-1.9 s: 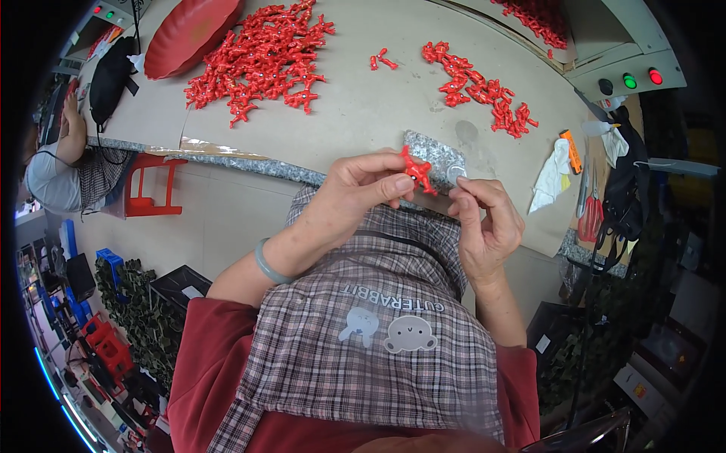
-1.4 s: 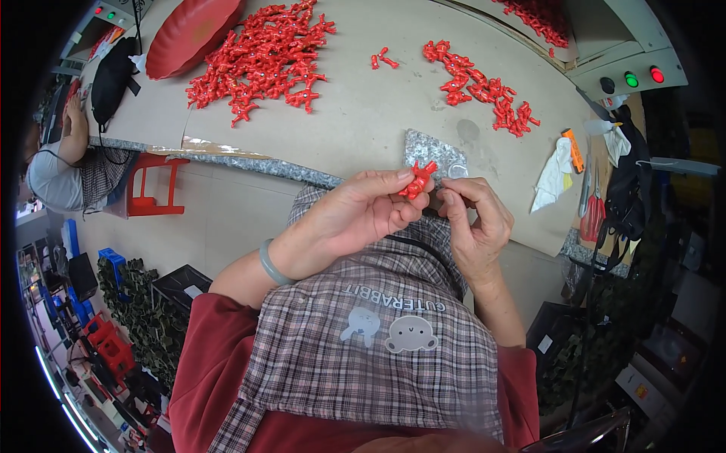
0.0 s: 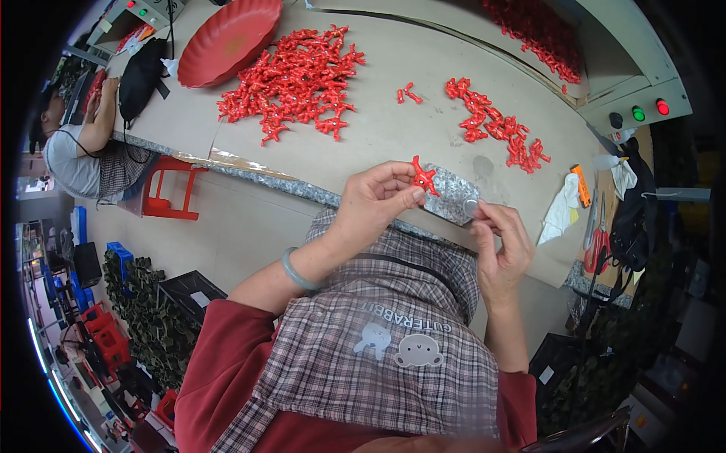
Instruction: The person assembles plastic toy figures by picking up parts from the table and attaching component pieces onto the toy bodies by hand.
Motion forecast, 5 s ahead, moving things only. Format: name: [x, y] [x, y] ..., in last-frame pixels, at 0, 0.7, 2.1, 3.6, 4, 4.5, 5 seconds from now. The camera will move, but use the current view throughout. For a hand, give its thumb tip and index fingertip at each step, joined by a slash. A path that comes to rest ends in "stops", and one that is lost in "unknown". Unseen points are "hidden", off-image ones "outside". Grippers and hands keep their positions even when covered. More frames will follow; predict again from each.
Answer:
red plastic toy figure: [424, 178] [387, 125] hidden hidden hidden hidden hidden
red plastic toy figure: [474, 135] [474, 135] [484, 130] [464, 205] [454, 204] [458, 215] [453, 204]
small red toy limb piece: hidden hidden [521, 167] [486, 212] [473, 212] [482, 221] [493, 217]
left hand: [418, 191]/[421, 173] [382, 134]/[377, 119] [466, 142]/[474, 132] [473, 218]/[473, 214] [464, 215]/[462, 216] [463, 225]/[467, 216] [447, 215]/[465, 205]
right hand: [471, 222]/[479, 203] [507, 215]/[507, 204] [523, 177]/[524, 168] [481, 214]/[494, 193] [472, 221]/[485, 198] [485, 224]/[485, 215] [502, 215]/[492, 212]

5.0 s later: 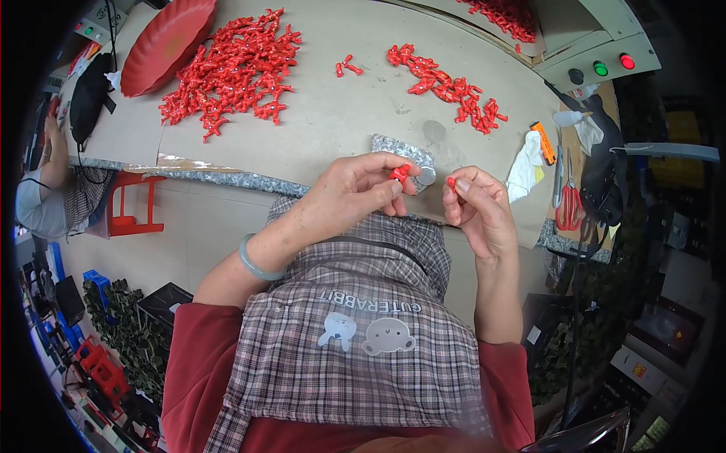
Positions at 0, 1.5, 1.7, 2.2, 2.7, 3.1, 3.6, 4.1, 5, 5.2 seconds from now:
red plastic toy figure: [400, 173] [397, 175] [398, 176] [402, 178] [403, 179] [404, 179] [406, 182] [406, 188] [406, 202] [405, 201]
small red toy limb piece: [450, 182] [434, 178] [437, 179] [437, 179] [441, 174] [429, 187] [419, 190] [416, 198] [415, 209] [412, 209]
left hand: [399, 186]/[417, 173] [395, 186]/[410, 174] [396, 188]/[412, 172] [399, 189]/[415, 169] [398, 186]/[413, 172] [397, 188]/[411, 172] [399, 192]/[412, 174] [400, 196]/[413, 179] [395, 205]/[411, 187] [392, 204]/[408, 189]
right hand: [459, 179]/[448, 178] [445, 184]/[442, 172] [448, 185]/[445, 173] [447, 184]/[444, 173] [448, 179]/[443, 165] [434, 195]/[432, 176] [423, 197]/[425, 184] [416, 200]/[421, 188] [411, 211]/[420, 199] [407, 212]/[417, 199]

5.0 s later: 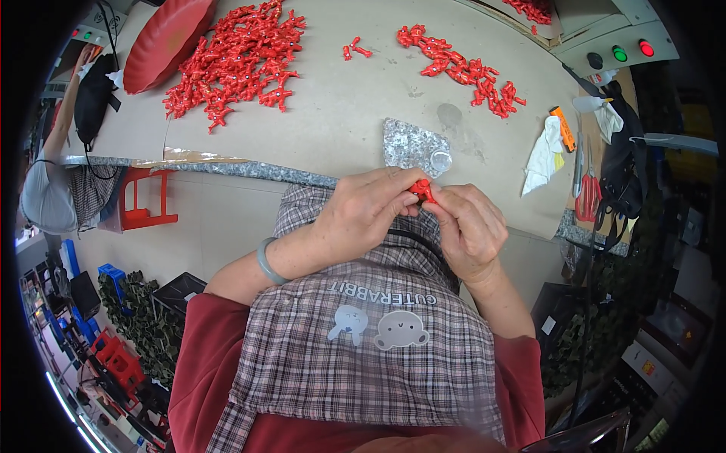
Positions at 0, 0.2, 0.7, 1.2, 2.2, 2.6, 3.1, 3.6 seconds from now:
red plastic toy figure: [421, 189] [419, 189] [418, 189] [416, 191] [408, 193] stops
left hand: [409, 193]/[426, 174] [406, 192]/[423, 176] [404, 192]/[422, 178] [403, 192]/[419, 178] [404, 199]/[418, 193] [406, 204]/[420, 198] [406, 204]/[420, 197] [396, 192]/[411, 172]
right hand: [426, 199]/[435, 186] [422, 200]/[432, 186] [421, 198]/[430, 185] [420, 202]/[429, 189] [418, 202]/[425, 195] [416, 205]/[423, 201] [416, 203]/[424, 198] [413, 207]/[422, 184]

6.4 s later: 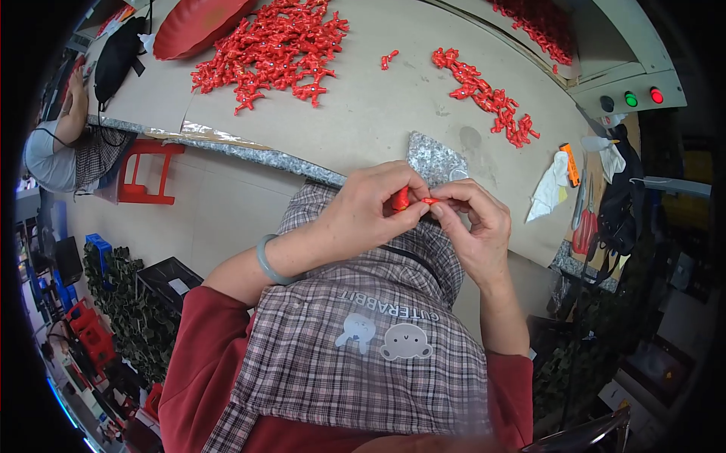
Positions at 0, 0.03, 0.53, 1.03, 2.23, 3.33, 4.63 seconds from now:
red plastic toy figure: [400, 199] [402, 200] [411, 191] [416, 196] [420, 196] [421, 201] [421, 203]
small red toy limb piece: [431, 202] [432, 201] [472, 186] [468, 184] [470, 189] [440, 203] [440, 209]
left hand: [423, 208]/[419, 194] [423, 209]/[420, 195] [418, 206]/[432, 190] [419, 208]/[433, 191] [421, 208]/[431, 190] [418, 211]/[425, 194] [417, 210]/[422, 195]
right hand: [433, 207]/[435, 193] [434, 208]/[436, 194] [479, 190]/[477, 183] [476, 188]/[474, 179] [476, 194]/[474, 184] [439, 209]/[441, 199] [436, 214]/[442, 191]

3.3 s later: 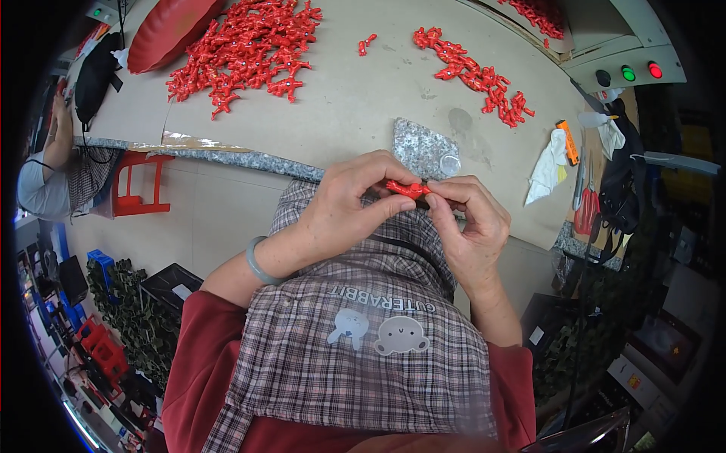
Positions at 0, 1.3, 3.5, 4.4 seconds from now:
red plastic toy figure: [411, 190] [411, 192] [412, 211] [410, 206]
small red toy limb piece: [392, 185] [395, 183] [401, 204] [394, 195]
small red toy limb piece: [430, 193] [430, 199] [425, 217] [427, 211]
left hand: [409, 202]/[414, 183] [407, 201]/[412, 184] [408, 221]/[417, 204] [403, 217]/[413, 199]
right hand: [431, 197]/[432, 187] [428, 202]/[432, 178] [420, 219]/[431, 209] [420, 215]/[427, 205]

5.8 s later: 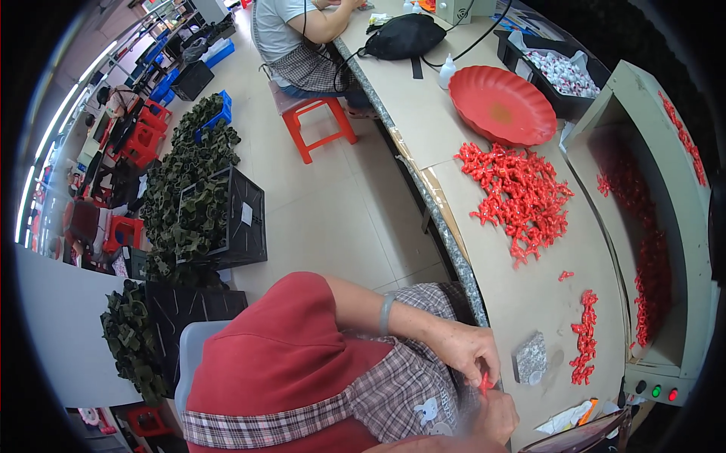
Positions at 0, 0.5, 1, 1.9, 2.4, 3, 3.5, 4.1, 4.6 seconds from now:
red plastic toy figure: [485, 384] [478, 387] [466, 393] [463, 392] [465, 391] [487, 387] [504, 378] [513, 359] [514, 352]
small red toy limb piece: hidden hidden hidden [463, 384] [465, 383] [489, 375] hidden hidden hidden
small red toy limb piece: hidden hidden hidden [464, 400] [466, 399] [488, 397] [503, 390] hidden hidden
left hand: [474, 385]/[487, 384] [466, 388]/[480, 389] [457, 396]/[471, 395] [454, 397]/[468, 391] [455, 395]/[469, 390] [474, 396]/[496, 387] [484, 388]/[519, 364] [508, 359]/[512, 362] [509, 354]/[519, 353]
right hand: [483, 394]/[486, 389] [469, 399]/[474, 404] [460, 404]/[467, 401] [459, 402]/[470, 400] [460, 401]/[472, 398] [479, 396]/[494, 395] [498, 387]/[507, 389] [511, 390]/[525, 390] [514, 389]/[523, 390]

